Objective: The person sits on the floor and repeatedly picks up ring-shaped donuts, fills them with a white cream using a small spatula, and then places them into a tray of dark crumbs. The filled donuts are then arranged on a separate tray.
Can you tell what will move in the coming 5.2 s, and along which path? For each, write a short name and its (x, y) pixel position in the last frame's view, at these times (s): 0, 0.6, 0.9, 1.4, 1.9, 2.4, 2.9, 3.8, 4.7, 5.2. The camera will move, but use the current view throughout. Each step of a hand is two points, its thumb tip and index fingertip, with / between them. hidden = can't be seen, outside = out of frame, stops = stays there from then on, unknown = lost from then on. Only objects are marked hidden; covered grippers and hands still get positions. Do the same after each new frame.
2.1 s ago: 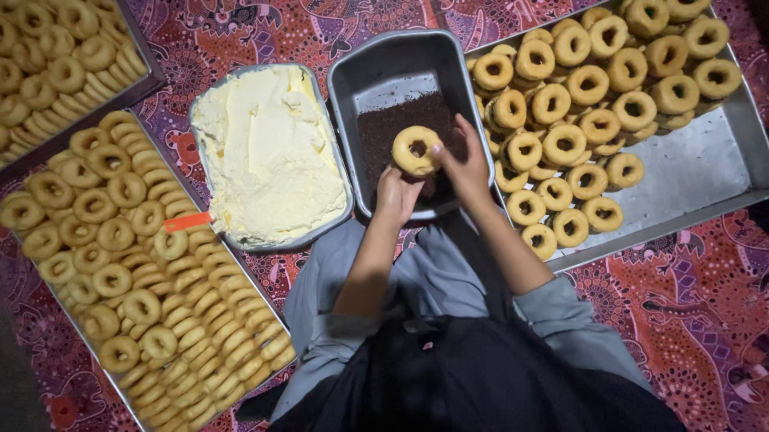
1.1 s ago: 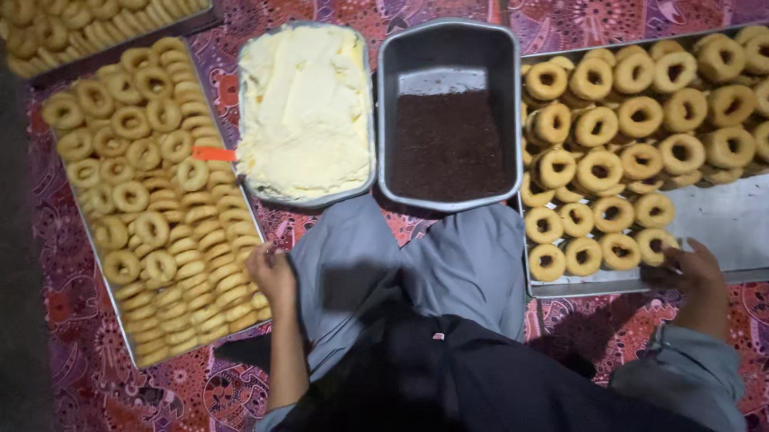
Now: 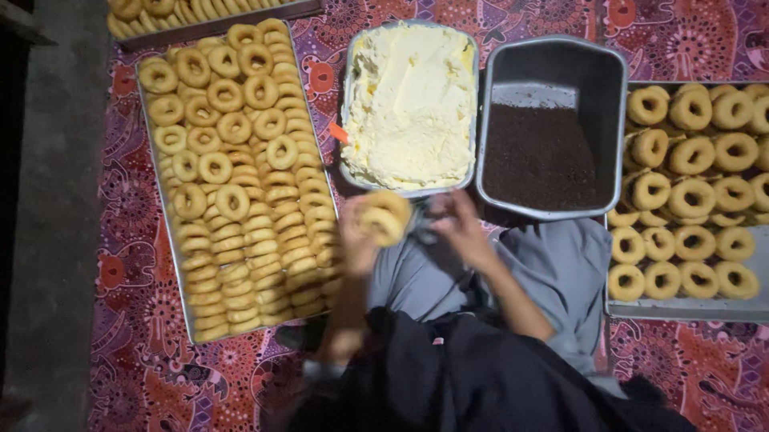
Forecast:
golden ring donut: (380, 224) (387, 216) (385, 209) (392, 200) (390, 209) (483, 184) (537, 156) outside hidden hidden
golden ring donut: (392, 208) (421, 160) (424, 154) (421, 163) (395, 196) (546, 148) (593, 147) (766, 238) hidden hidden
golden ring donut: (232, 202) (232, 202) (232, 202) (232, 202) (232, 202) (232, 202) (232, 202) (232, 202) (232, 202) (165, 202)
golden ring donut: (190, 200) (190, 200) (190, 200) (190, 200) (190, 200) (190, 200) (190, 200) (190, 200) (190, 200) (177, 213)
left hand: (368, 219)/(353, 202) (364, 214)/(385, 207) (365, 209)/(385, 199) (375, 209)/(392, 195) (371, 206)/(389, 192) (449, 189)/(462, 182) (510, 160)/(515, 161) (502, 159)/(500, 142) (255, 229)/(248, 230) (181, 201)/(172, 209)
right hand: (454, 217)/(460, 190) (419, 194)/(413, 177) (426, 186)/(417, 169) (423, 189)/(421, 173) (410, 205)/(407, 193) (526, 164)/(531, 153) (586, 161)/(580, 143) (762, 241)/(764, 236) outside (706, 248)/(731, 235)

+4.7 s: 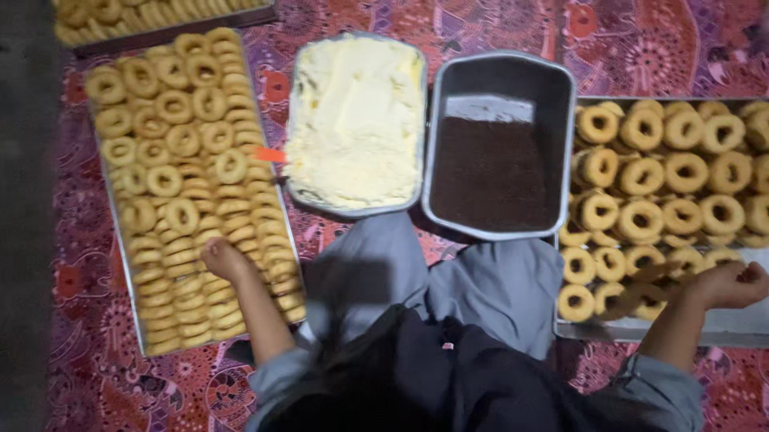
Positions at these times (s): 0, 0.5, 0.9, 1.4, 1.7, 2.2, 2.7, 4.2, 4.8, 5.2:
golden ring donut: (181, 216) (125, 205) (137, 213) (347, 260) (328, 249) (326, 228) (325, 226) (477, 134) (512, 144) (728, 239)
golden ring donut: (138, 215) (133, 221) (129, 226) (373, 232) (332, 224) (326, 193) (340, 180) (511, 172) (499, 160) (713, 246)
left hand: (219, 234)/(213, 235) (144, 203)/(136, 211) (145, 207)/(129, 223) (335, 241)/(345, 240) (314, 242)/(328, 234) (307, 219)/(325, 210) (309, 221)/(329, 206) (473, 141)/(476, 134) (476, 149)/(492, 142) (464, 162)/(458, 141)
right hand: (755, 254)/outside (668, 271)/(693, 260) (591, 230)/(600, 221) (375, 236)/(383, 226) (348, 232)/(350, 219) (345, 211)/(336, 195) (346, 201)/(341, 186) (528, 179)/(518, 165) (521, 149)/(539, 132) (711, 252)/(719, 243)

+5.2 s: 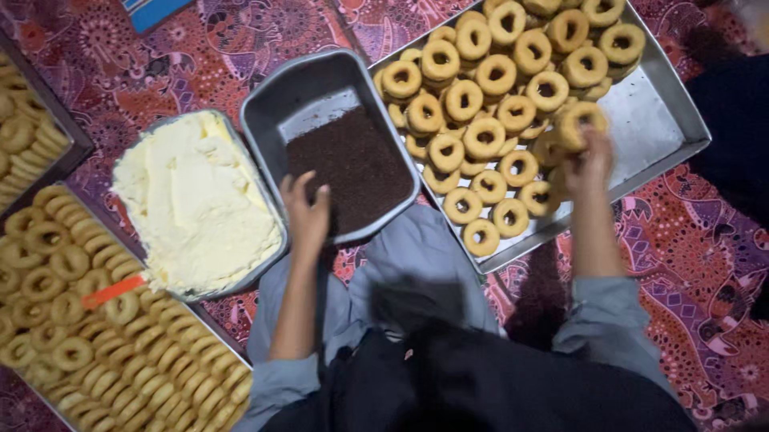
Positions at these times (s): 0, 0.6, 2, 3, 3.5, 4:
golden ring donut: (582, 125) (613, 122) hidden hidden hidden (575, 150)
golden ring donut: (72, 353) (72, 353) (240, 329) (227, 316) (236, 312) (308, 193)
golden ring donut: (120, 306) (120, 306) (235, 313) (183, 287) (196, 281) (359, 189)
left hand: (324, 189)/(309, 174) (229, 304)/(214, 300) (229, 324)/(211, 319) (212, 324)/(224, 302) (218, 318)/(229, 293) (305, 196)/(307, 192)
right hand: (580, 141)/(581, 130) (613, 117)/(654, 107) (264, 292)/(261, 267) (211, 303)/(198, 298) (219, 292)/(204, 288) (364, 194)/(361, 186)

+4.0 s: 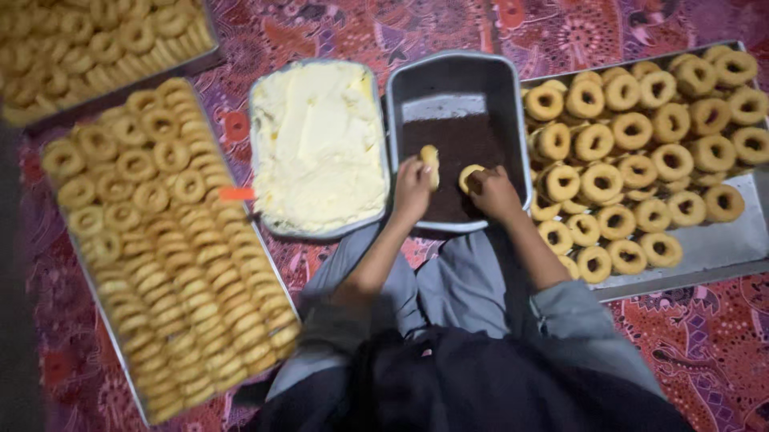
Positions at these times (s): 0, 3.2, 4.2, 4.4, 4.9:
golden ring donut: (150, 196) (268, 255) (289, 257) (286, 259) (297, 250)
golden ring donut: (189, 186) (268, 243) (286, 211) (270, 248) (301, 247)
left hand: (421, 168)/(421, 165) (271, 258)/(253, 250) (267, 256)/(287, 239) (271, 257)/(290, 237) (279, 257)/(297, 238)
right hand: (474, 185)/(473, 177) (380, 238)/(380, 219) (301, 234)/(290, 220) (293, 257)/(283, 246) (324, 264)/(310, 252)

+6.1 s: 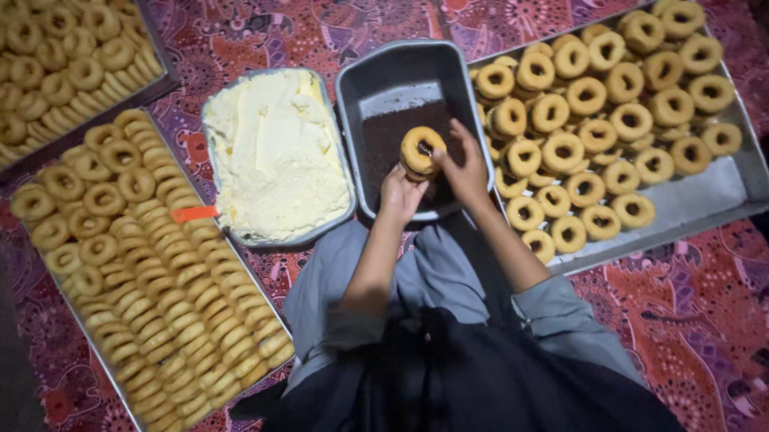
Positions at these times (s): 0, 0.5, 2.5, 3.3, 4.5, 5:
golden ring donut: (422, 149) (690, 181) hidden hidden (668, 212) (668, 212)
golden ring donut: (417, 167) (680, 193) hidden hidden hidden hidden
golden ring donut: (87, 281) (87, 281) (275, 288) (277, 278) (402, 187) (416, 166)
golden ring donut: (99, 250) hidden (276, 272) (255, 280) (438, 164) (414, 182)
left hand: (404, 162)/(415, 152) (378, 199)/(373, 186) (269, 288)/(257, 275) (258, 274)/(275, 255) (405, 188)/(402, 178) (404, 169)/(413, 160)
right hand: (438, 151)/(450, 124) (696, 188)/(708, 187) (313, 271)/(310, 249) (274, 278)/(268, 268) (451, 163)/(441, 156) (429, 174)/(434, 154)

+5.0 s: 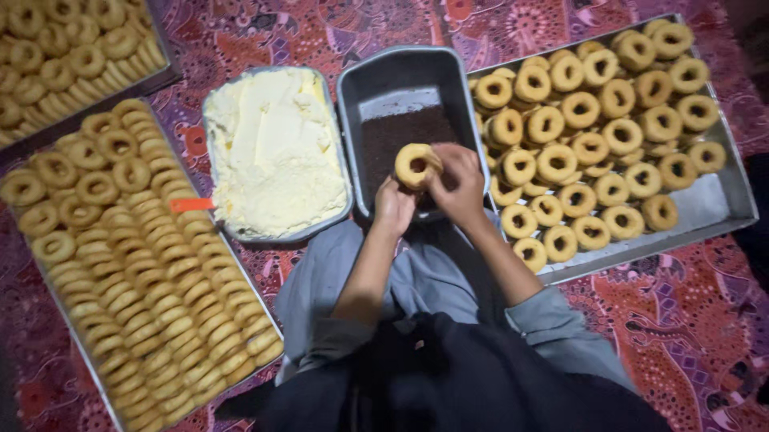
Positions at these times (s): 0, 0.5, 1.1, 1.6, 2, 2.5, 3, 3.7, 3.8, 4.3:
golden ring donut: (416, 164) (657, 196) (670, 204) (670, 219) hidden hidden hidden hidden hidden hidden
golden ring donut: (412, 181) (646, 209) hidden hidden hidden hidden hidden hidden hidden hidden
golden ring donut: hidden hidden hidden (254, 352) (240, 358) (287, 318) (262, 279) (270, 276) (273, 267) (288, 259)
golden ring donut: hidden hidden hidden (259, 361) (256, 361) (292, 307) (258, 239) (248, 274) (251, 245) (288, 240)
left hand: (401, 169)/(411, 160) (347, 210)/(336, 196) (211, 385)/(206, 393) (261, 363)/(239, 345) (253, 354)/(233, 354) (256, 313)/(272, 295) (228, 282)/(256, 264) (244, 275)/(264, 254) (243, 276)/(265, 254) (261, 266)/(281, 242)
right hand: (429, 173)/(433, 153) (663, 202)/(652, 190) (665, 198)/(673, 198) (599, 195)/(623, 173) (353, 301)/(343, 289) (291, 325)/(288, 300) (269, 244)/(257, 235) (271, 271)/(258, 262) (274, 261)/(260, 252) (305, 260)/(291, 249)

